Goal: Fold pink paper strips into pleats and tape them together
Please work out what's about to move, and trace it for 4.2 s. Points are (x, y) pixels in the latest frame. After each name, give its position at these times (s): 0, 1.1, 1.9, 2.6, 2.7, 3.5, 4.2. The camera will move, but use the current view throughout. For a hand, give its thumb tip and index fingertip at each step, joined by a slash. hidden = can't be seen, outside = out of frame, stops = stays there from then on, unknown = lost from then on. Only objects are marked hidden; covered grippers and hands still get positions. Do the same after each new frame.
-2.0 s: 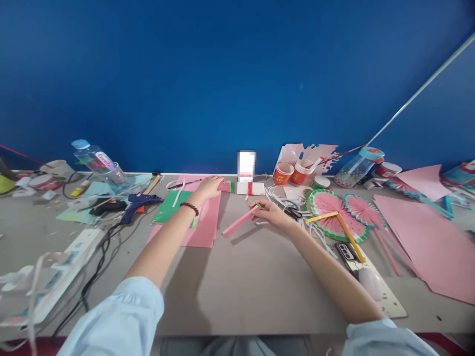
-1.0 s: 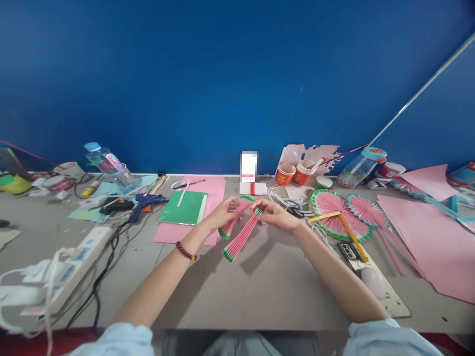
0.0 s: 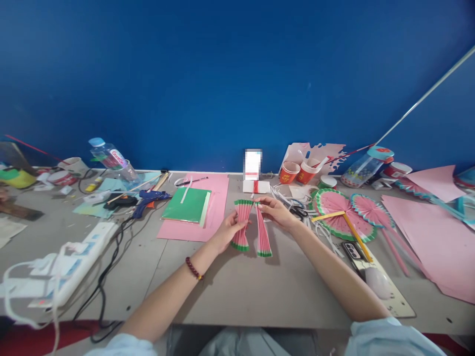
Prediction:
pleated pink paper strip with green ends: (263, 231) (250, 235) (250, 231) (255, 245) stops
left hand: (248, 220)/(248, 212) (259, 231)/(255, 223) (252, 222)/(251, 221) (246, 218)/(243, 218) (244, 218)/(243, 218) (248, 231)/(245, 240) (242, 227)/(245, 214)
right hand: (258, 206)/(255, 202) (249, 211)/(250, 205) (258, 206)/(255, 201) (256, 225)/(255, 223) (255, 221)/(254, 219) (252, 233)/(247, 223) (262, 210)/(261, 213)

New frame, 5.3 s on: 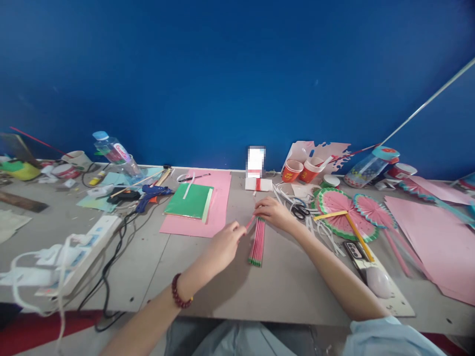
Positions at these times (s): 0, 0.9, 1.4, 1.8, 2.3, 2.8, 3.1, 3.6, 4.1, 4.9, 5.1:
pleated pink paper strip with green ends: (258, 242) (261, 238) (250, 232) (245, 227) (244, 226) (244, 226) (246, 225) (245, 226) (246, 226) (249, 223) (250, 223)
pleated pink paper strip with green ends: (250, 223) (256, 234) (249, 229) (245, 225) (244, 224) (244, 224) (246, 225) (245, 225) (246, 225) (249, 222) (250, 222)
left hand: (235, 239)/(248, 239) (262, 259)/(260, 249) (234, 242)/(239, 244) (226, 229)/(229, 230) (228, 229)/(227, 231) (230, 227)/(224, 231) (230, 227)/(230, 225) (232, 227)/(230, 229) (232, 228)/(232, 229) (233, 228)/(236, 230) (233, 229)/(239, 229)
right hand: (257, 214)/(254, 217) (262, 218)/(256, 221) (267, 223)/(256, 221) (263, 225)/(259, 225) (262, 225)/(257, 223) (262, 223)/(257, 223) (262, 223)/(257, 222) (263, 223)/(256, 223) (262, 224)/(257, 222) (269, 215)/(263, 218) (269, 216)/(263, 219)

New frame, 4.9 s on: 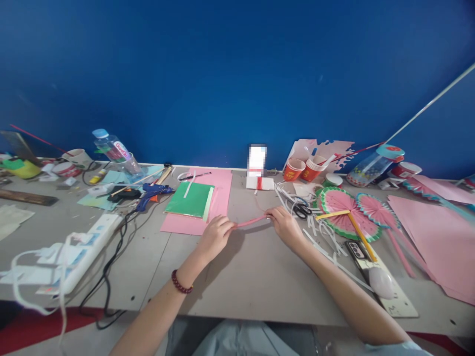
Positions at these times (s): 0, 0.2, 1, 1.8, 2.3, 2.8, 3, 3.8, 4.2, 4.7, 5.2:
pleated pink paper strip with green ends: (250, 222) (251, 222) (249, 223) (248, 221) (249, 223) (248, 221) (248, 222) (254, 237) (261, 245) (264, 249) (264, 249)
pleated pink paper strip with green ends: (250, 222) (251, 221) (249, 222) (246, 216) (247, 217) (247, 215) (246, 217) (237, 221) (239, 222) (248, 232) (251, 233)
left hand: (234, 227)/(237, 229) (234, 229)/(240, 228) (239, 228)/(242, 228) (236, 226)/(238, 228) (237, 227)/(240, 229) (237, 227)/(239, 229) (243, 231)/(241, 229) (237, 221)/(240, 223) (239, 223)/(242, 225) (249, 234)/(251, 240) (249, 236)/(253, 240)
right hand: (270, 215)/(264, 217) (270, 216)/(264, 218) (262, 222)/(255, 218) (261, 221)/(260, 211) (261, 219)/(260, 215) (260, 221)/(258, 213) (262, 219)/(260, 213) (266, 218)/(263, 215) (270, 222)/(261, 215) (265, 218)/(261, 212) (267, 220)/(265, 209)

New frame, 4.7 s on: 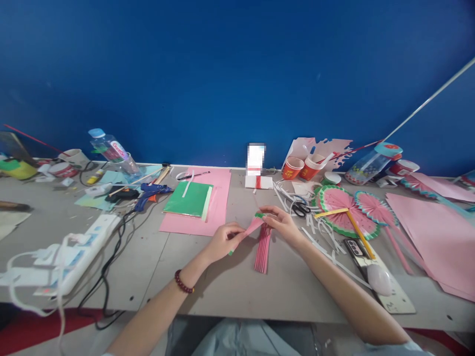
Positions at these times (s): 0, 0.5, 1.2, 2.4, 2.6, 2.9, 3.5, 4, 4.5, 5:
pleated pink paper strip with green ends: (247, 231) (250, 232) (253, 225) (241, 252) (238, 248) (234, 244) (234, 244) (230, 235) (240, 227) (248, 233)
thin roll of white tape: hidden hidden hidden hidden (297, 206) (295, 205) (297, 194) (289, 188) (264, 205) (256, 214)
left hand: (248, 233)/(250, 239) (248, 235)/(252, 239) (244, 240)/(247, 229) (252, 242)/(249, 243) (249, 238)/(248, 240) (242, 233)/(238, 237) (241, 233)/(236, 237) (237, 224)/(236, 225) (245, 216)/(240, 219) (251, 232)/(255, 219)
right hand: (264, 217)/(260, 211) (266, 218)/(264, 208) (272, 210)/(274, 206) (253, 226)/(256, 224) (268, 211)/(265, 209) (290, 206)/(289, 206) (305, 193)/(304, 194) (302, 193)/(298, 195) (271, 214)/(271, 216) (261, 224)/(262, 226)

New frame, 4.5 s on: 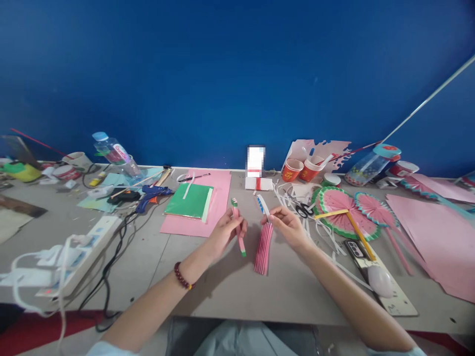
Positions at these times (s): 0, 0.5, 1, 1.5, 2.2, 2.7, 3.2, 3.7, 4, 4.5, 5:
pleated pink paper strip with green ends: (239, 228) (247, 234) (242, 227) (239, 225) (232, 226) (240, 210) (241, 211) (240, 211) (240, 209) (243, 211) (244, 212)
thin roll of white tape: (263, 206) (255, 215) (255, 214) (254, 225) (267, 214) (257, 218) (258, 223) (253, 218) (251, 220) (253, 217) (264, 218)
left hand: (244, 217)/(239, 220) (251, 233)/(254, 220) (254, 229)/(255, 226) (252, 225)/(251, 218) (234, 203)/(237, 208) (241, 209)/(237, 207) (239, 209)/(242, 209) (234, 208)/(244, 212) (238, 209)/(244, 208) (240, 210)/(240, 207) (239, 211)/(238, 209)
right hand: (270, 215)/(271, 217) (260, 225)/(261, 227) (259, 226)/(259, 227) (259, 223)/(257, 220) (272, 206)/(272, 208) (258, 229)/(255, 226) (253, 223)/(246, 220) (249, 216)/(243, 215) (250, 213)/(244, 214) (255, 211)/(249, 214) (262, 217)/(255, 217)

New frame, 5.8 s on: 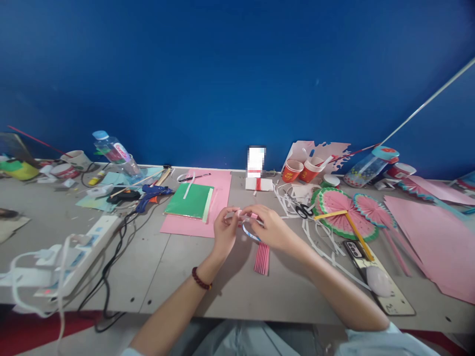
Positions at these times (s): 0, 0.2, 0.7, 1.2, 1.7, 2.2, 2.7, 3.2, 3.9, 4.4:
right hand: (254, 221)/(240, 216) (247, 216)/(237, 211) (247, 216)/(243, 212) (245, 214)/(243, 212) stops

